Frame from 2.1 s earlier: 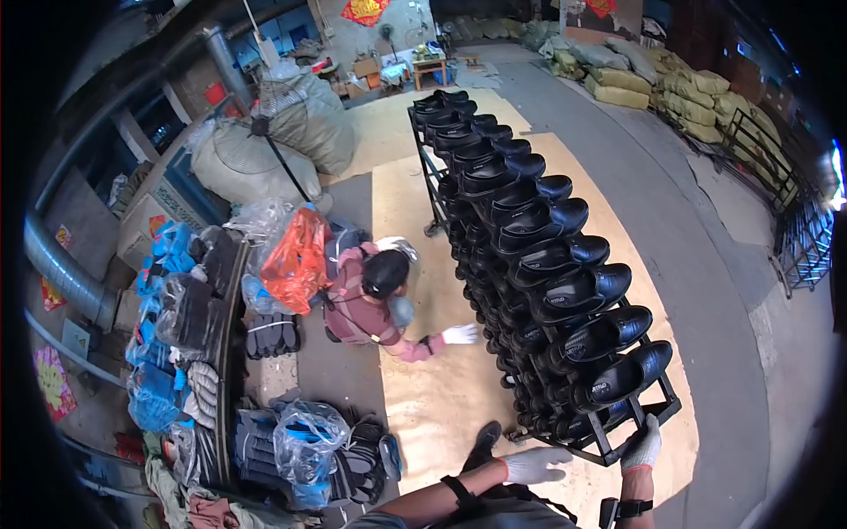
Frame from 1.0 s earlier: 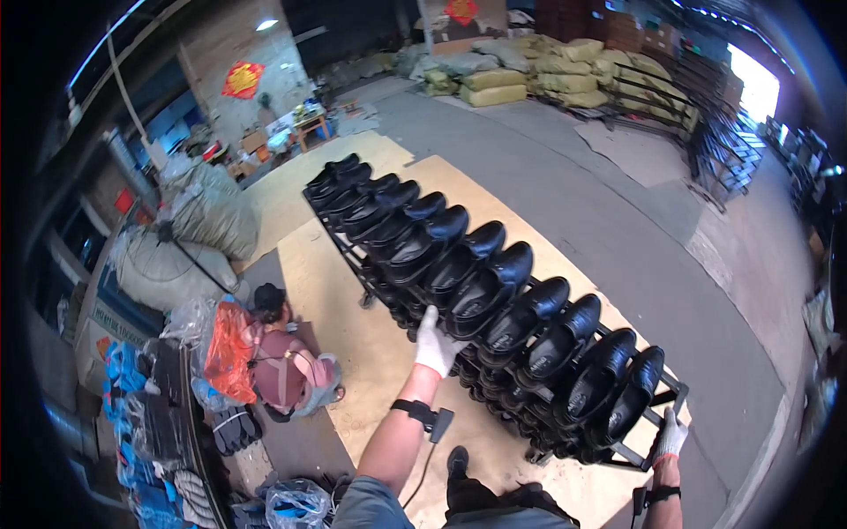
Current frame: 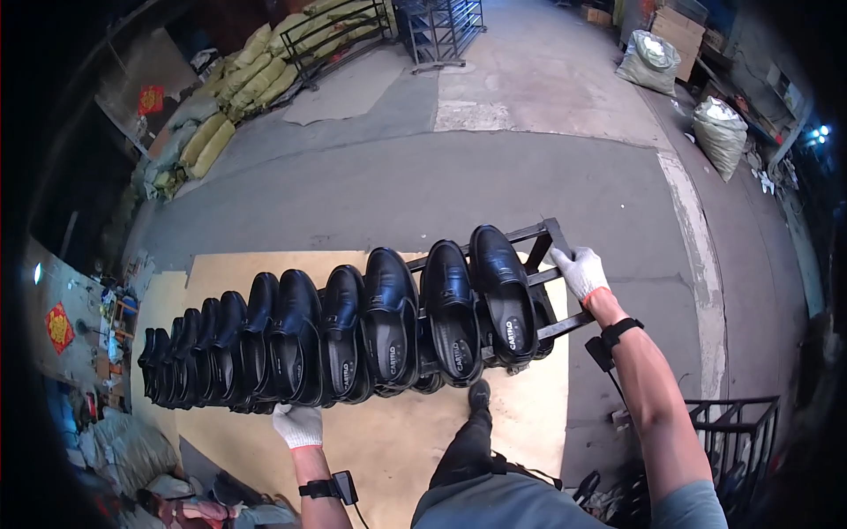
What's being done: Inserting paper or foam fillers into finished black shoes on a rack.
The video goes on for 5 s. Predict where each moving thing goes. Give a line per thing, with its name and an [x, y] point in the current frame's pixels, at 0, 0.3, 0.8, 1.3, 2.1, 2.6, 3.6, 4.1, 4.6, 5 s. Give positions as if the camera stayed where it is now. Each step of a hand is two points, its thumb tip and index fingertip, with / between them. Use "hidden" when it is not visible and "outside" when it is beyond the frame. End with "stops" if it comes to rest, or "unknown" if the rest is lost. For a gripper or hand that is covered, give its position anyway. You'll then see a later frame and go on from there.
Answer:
wheeled black metal rack of shoes: [357, 337] [366, 332] [369, 308] [372, 315] [393, 286] [444, 270] [510, 209] [523, 197] [524, 200] [524, 183]
left hand: [286, 402]/[284, 374] [297, 394]/[299, 361] [313, 352]/[319, 333] [346, 331]/[350, 313] [359, 317]/[362, 302] [479, 243]/[477, 234] [595, 151]/[581, 152] [608, 133]/[594, 135] [600, 124]/[603, 124] [612, 112]/[609, 112]
right hand: [554, 250]/[566, 264] [565, 238]/[577, 253] [552, 208]/[561, 220] [569, 177]/[583, 189] [581, 149]/[588, 163] [606, 101]/[615, 117] [611, 52]/[618, 64] [605, 43]/[612, 53] [594, 42]/[600, 48] [577, 42]/[583, 49]

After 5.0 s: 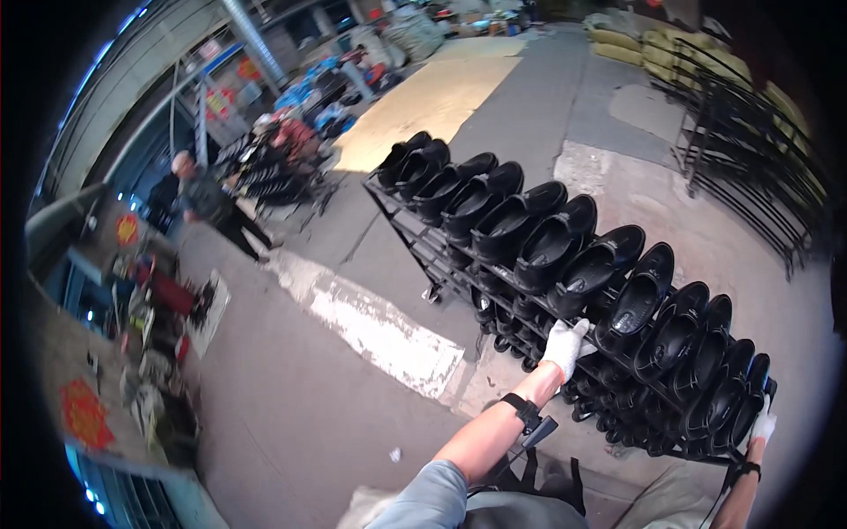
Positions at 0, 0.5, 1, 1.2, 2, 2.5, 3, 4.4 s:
wheeled black metal rack of shoes: [582, 298] [561, 317] [541, 326] [531, 323] [556, 332] stops
white foam shoe filler: hidden hidden hidden hidden hidden hidden [737, 385] [733, 403]
white foam shoe filler: hidden hidden hidden hidden hidden hidden [721, 456] [686, 387]
left hand: [582, 319]/[584, 318] [591, 362]/[589, 361] [604, 381]/[597, 375] [595, 391]/[589, 386] outside outside [719, 443]/[710, 432] [499, 509]/[496, 505]
right hand: [767, 392]/[761, 415] [761, 377]/[758, 395] [733, 389]/[731, 406] [716, 407]/[715, 423] [430, 519]/[430, 502] outside/[504, 524] [729, 412]/[728, 396] [612, 453]/[613, 439]

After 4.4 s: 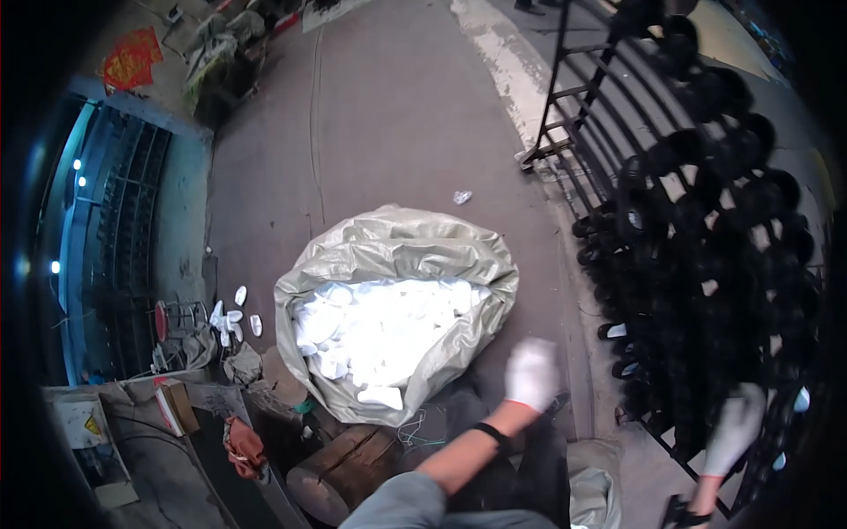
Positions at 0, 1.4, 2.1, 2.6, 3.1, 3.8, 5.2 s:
white foam shoe filler: hidden [801, 339] [792, 296] stops
white foam shoe filler: hidden [745, 363] [775, 322] [758, 169] hidden hidden [771, 189]
left hand: [545, 366]/[546, 357] [748, 361]/[754, 346] [783, 294]/[775, 281] [748, 220]/[744, 208] [698, 245]/[698, 217] [375, 341]/[365, 331] outside/[632, 5]
right hand: [725, 398]/[733, 386] [808, 357]/[818, 343] [797, 302]/[808, 276] [764, 187]/[765, 169] [781, 179]/[786, 165] [405, 317]/[414, 295] [687, 11]/[688, 4]

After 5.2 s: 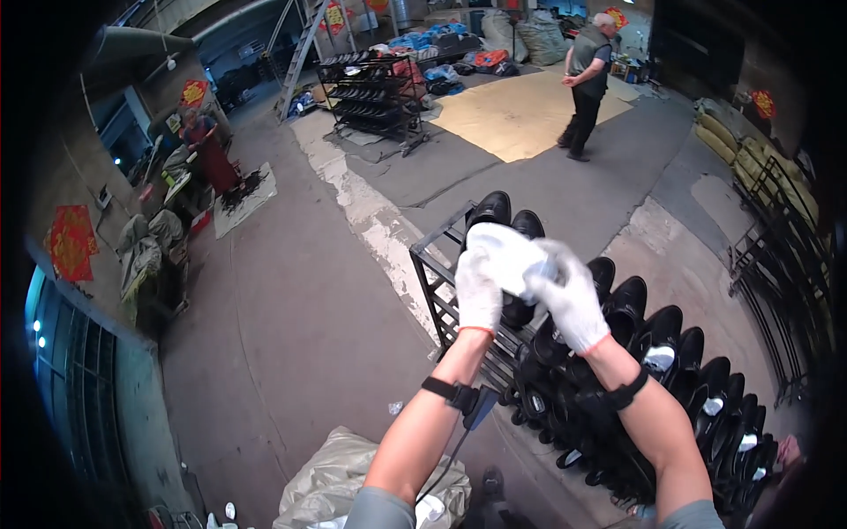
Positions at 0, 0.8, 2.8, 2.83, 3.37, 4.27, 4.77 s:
white foam shoe filler: [521, 268] [601, 299] stops
white foam shoe filler: [490, 243] [510, 231] stops
small stack of white foam fillers: hidden hidden hidden hidden hidden [379, 518] [509, 511]
left hand: [492, 251]/[500, 253] [399, 417]/[395, 414] [555, 421]/[561, 415] [569, 427]/[572, 421] [609, 423]/[606, 425] [399, 522]/[392, 517] outside/[509, 518]
right hand: [544, 274]/[549, 245] [474, 352]/[473, 344] [575, 433]/[588, 416] [580, 451]/[593, 434] [619, 410]/[623, 406] [403, 514]/[410, 508] [521, 510]/[528, 493]

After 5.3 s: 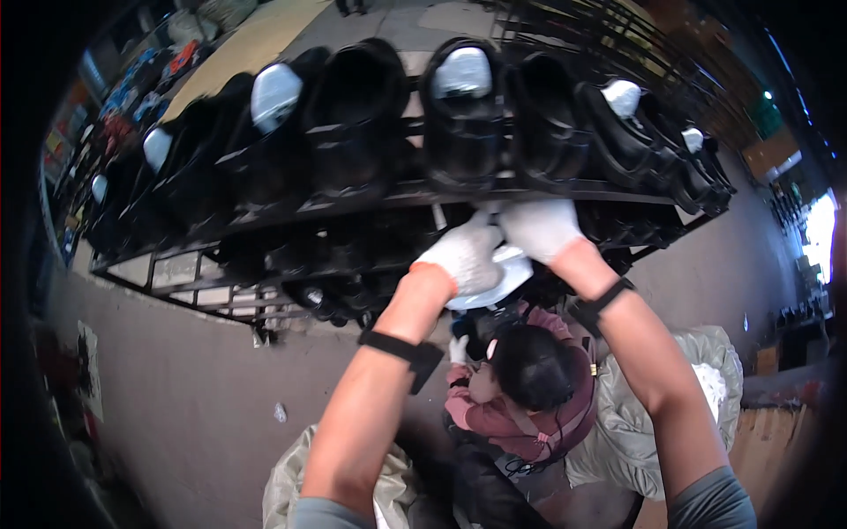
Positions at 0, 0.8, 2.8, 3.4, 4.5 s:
small stack of white foam fillers: [496, 278] [643, 228] hidden hidden hidden
small stack of white foam fillers: hidden hidden outside [447, 467] [637, 303]
left hand: [492, 268]/[492, 253] [617, 250]/[600, 242] outside [462, 461]/[467, 442] [615, 300]/[615, 293]
right hand: [513, 215]/[511, 211] [662, 233]/[660, 219] [407, 516]/[405, 500] [457, 458]/[443, 428] [661, 264]/[662, 256]

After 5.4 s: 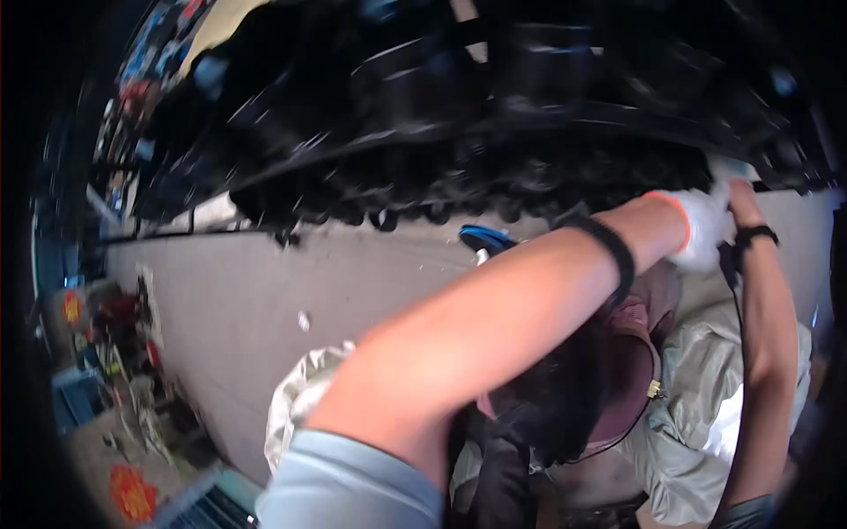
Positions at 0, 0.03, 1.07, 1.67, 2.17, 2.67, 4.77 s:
white foam shoe filler: hidden hidden hidden hidden [377, 305] [517, 248] hidden
left hand: [676, 249]/[680, 208] [666, 254]/[672, 218] [343, 449]/[316, 449] [322, 461]/[305, 455] [393, 323]/[389, 292] [557, 214]/[547, 193] [409, 434]/[398, 432]
right hand: [683, 161]/[683, 152] [685, 162]/[684, 154] [328, 466]/[322, 447] [321, 464]/[322, 440] [681, 239]/[674, 219] [558, 120]/[558, 108] [343, 459]/[332, 439]

